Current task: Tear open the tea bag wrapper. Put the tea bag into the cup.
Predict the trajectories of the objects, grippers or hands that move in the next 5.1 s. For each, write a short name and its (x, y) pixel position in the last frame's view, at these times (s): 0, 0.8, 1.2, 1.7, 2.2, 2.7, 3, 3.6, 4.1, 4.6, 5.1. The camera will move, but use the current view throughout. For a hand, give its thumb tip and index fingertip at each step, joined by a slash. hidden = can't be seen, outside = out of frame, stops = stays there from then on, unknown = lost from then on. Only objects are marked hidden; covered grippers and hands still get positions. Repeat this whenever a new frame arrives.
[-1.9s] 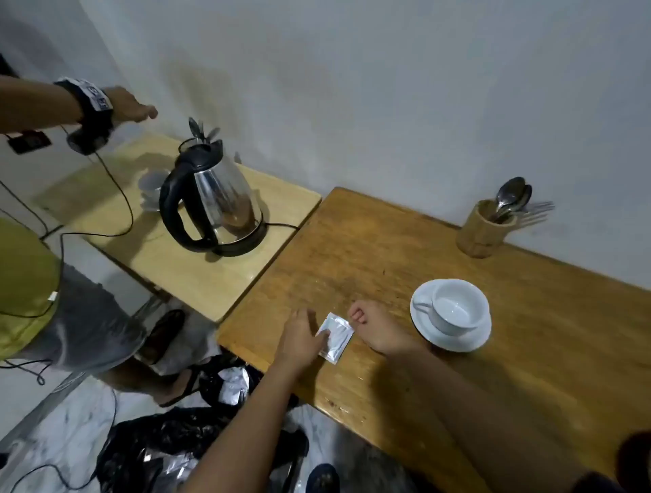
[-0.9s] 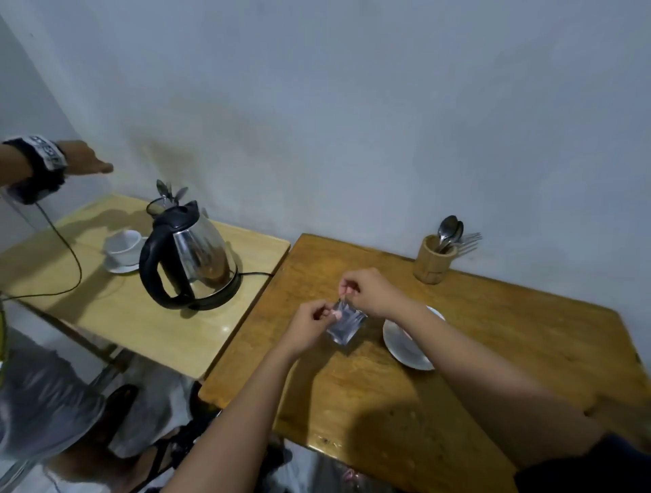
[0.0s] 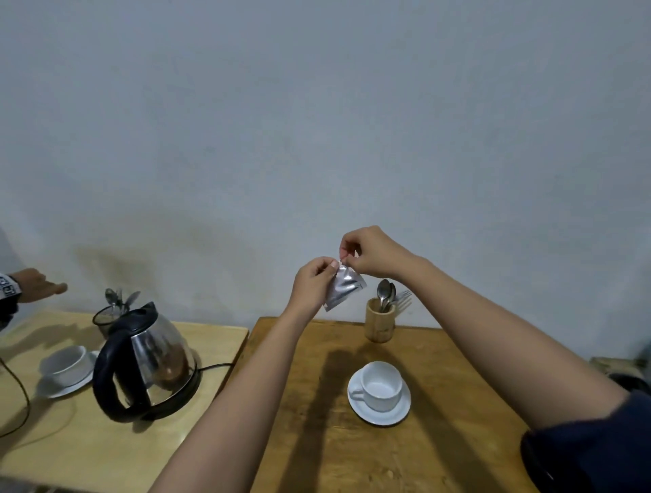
silver foil sachet: (344, 285) (326, 295) (321, 297) (319, 293) (320, 289) (320, 293) (319, 298) (280, 290) (237, 325) (261, 375) (348, 338)
narrow foil wrapper strip: hidden hidden hidden hidden hidden hidden hidden hidden (302, 406) (303, 455) (317, 434)
left hand: (335, 262)/(342, 270) (321, 272)/(323, 274) (318, 275)/(323, 280) (315, 272)/(321, 275) (316, 270)/(319, 273) (319, 272)/(323, 279) (317, 279)/(322, 283) (271, 278)/(274, 285) (226, 307)/(235, 312) (257, 351)/(260, 375) (340, 323)/(343, 323)
right hand: (349, 258)/(345, 262) (334, 268)/(329, 272) (329, 271)/(324, 277) (330, 272)/(322, 273) (329, 269)/(322, 271) (330, 273)/(324, 277) (330, 281)/(318, 282) (311, 291)/(306, 295) (314, 391)/(308, 386) (317, 438)/(307, 437) (342, 359)/(348, 362)

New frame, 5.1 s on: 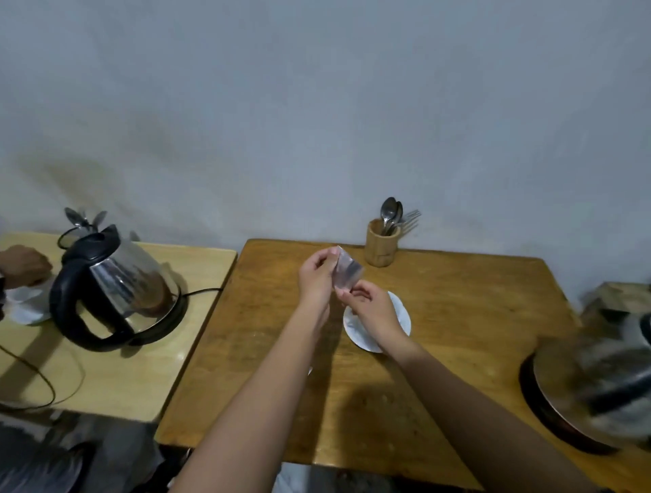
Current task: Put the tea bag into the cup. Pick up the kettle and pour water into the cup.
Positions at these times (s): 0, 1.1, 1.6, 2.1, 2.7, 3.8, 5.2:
silver foil sachet: (346, 269) (393, 298) (388, 299) (384, 301) (385, 299) (383, 292) (308, 384)
left hand: (337, 252)/(340, 252) (386, 292)/(385, 291) (383, 303)/(378, 305) (378, 296)/(378, 295) (377, 294)/(378, 293) (378, 284)/(378, 290) (297, 381)/(296, 361)
right hand: (339, 293)/(345, 297) (403, 288)/(400, 291) (403, 290)/(393, 293) (395, 292)/(389, 296) (395, 293)/(392, 296) (395, 286)/(394, 293) (323, 392)/(313, 372)

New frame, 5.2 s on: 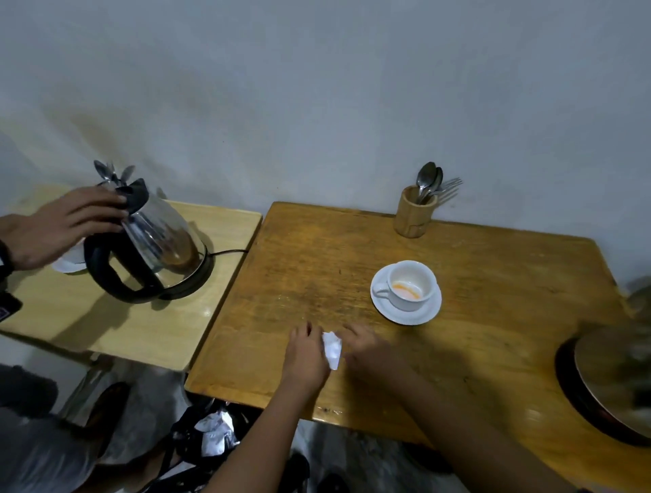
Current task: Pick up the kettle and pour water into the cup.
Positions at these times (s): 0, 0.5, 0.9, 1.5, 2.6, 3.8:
silver foil sachet: (332, 350) (319, 340) stops
steel electric kettle with black handle: (615, 384) (615, 384) outside outside (518, 281) (507, 266)
left hand: (321, 346)/(321, 326) (377, 277)/(376, 275) (381, 279)/(381, 287) (382, 281)/(381, 287) (386, 289)/(388, 289) (384, 284)/(385, 283)
right hand: (347, 359)/(337, 339) (649, 274)/(648, 254) outside outside (631, 218)/(623, 251) (520, 193)/(535, 219)

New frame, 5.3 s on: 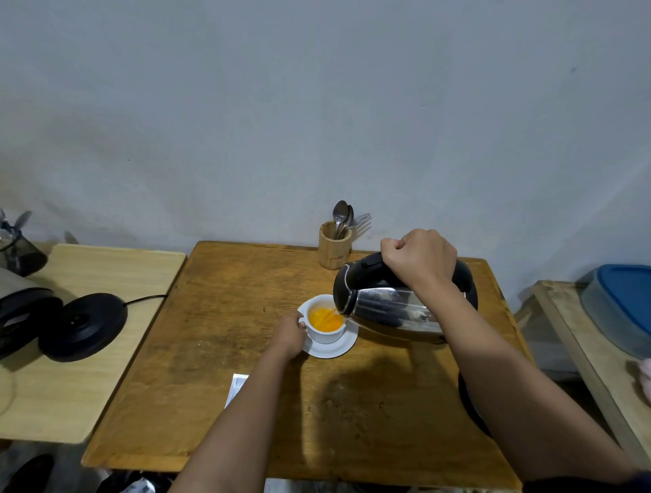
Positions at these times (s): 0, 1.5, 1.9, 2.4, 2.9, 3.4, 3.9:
steel electric kettle with black handle: (401, 299) (403, 298) (400, 306) (434, 309) (534, 359) (555, 379) (556, 388)
right hand: (392, 238)/(403, 263) (396, 235)/(408, 261) (416, 245)/(424, 269) (527, 277)/(503, 291) (650, 384)/(622, 383) outside outside

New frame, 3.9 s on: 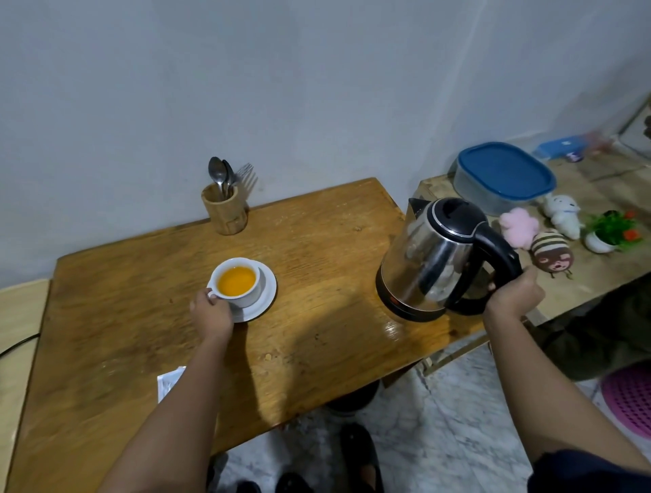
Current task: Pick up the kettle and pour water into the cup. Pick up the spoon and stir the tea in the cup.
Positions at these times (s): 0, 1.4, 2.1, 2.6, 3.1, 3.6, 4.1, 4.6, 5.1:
steel electric kettle with black handle: (433, 257) hidden hidden hidden (409, 243) stops
metal spoon: (219, 179) (219, 182) (218, 182) (188, 143) (238, 247) (231, 268) (227, 270) (238, 272) (232, 263)
right hand: (524, 271)/(515, 280) (219, 190)/(215, 202) (219, 193)/(228, 191) (188, 156)/(198, 164) (252, 230)/(248, 240) (226, 254)/(223, 256) (220, 259)/(217, 265) (227, 241)/(225, 249) (219, 243)/(222, 249)

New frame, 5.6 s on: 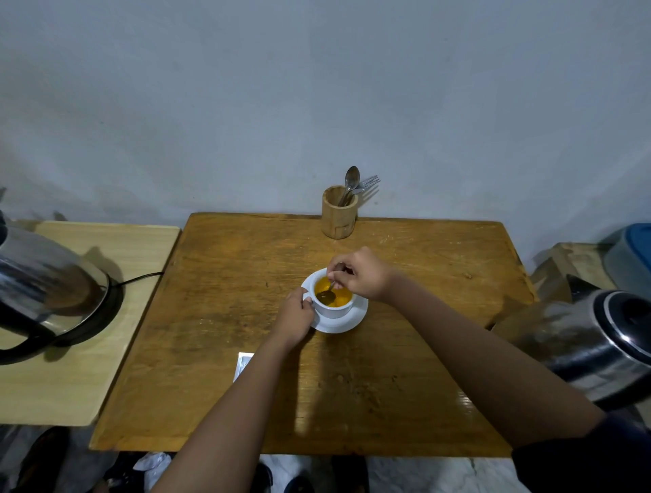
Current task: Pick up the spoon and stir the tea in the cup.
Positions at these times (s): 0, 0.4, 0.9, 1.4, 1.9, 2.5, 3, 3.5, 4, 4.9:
metal spoon: (331, 287) (330, 282) (337, 292) (341, 281) (332, 282) (337, 289) (343, 271) (352, 270) (395, 243) (387, 313)
right hand: (330, 273)/(326, 275) (335, 276)/(328, 279) (333, 280)/(335, 288) (338, 269)/(335, 272) (328, 271)/(325, 275) (333, 273)/(333, 278) (345, 263)/(343, 267) (361, 246)/(359, 254) (435, 243)/(429, 241) (387, 339)/(389, 332)

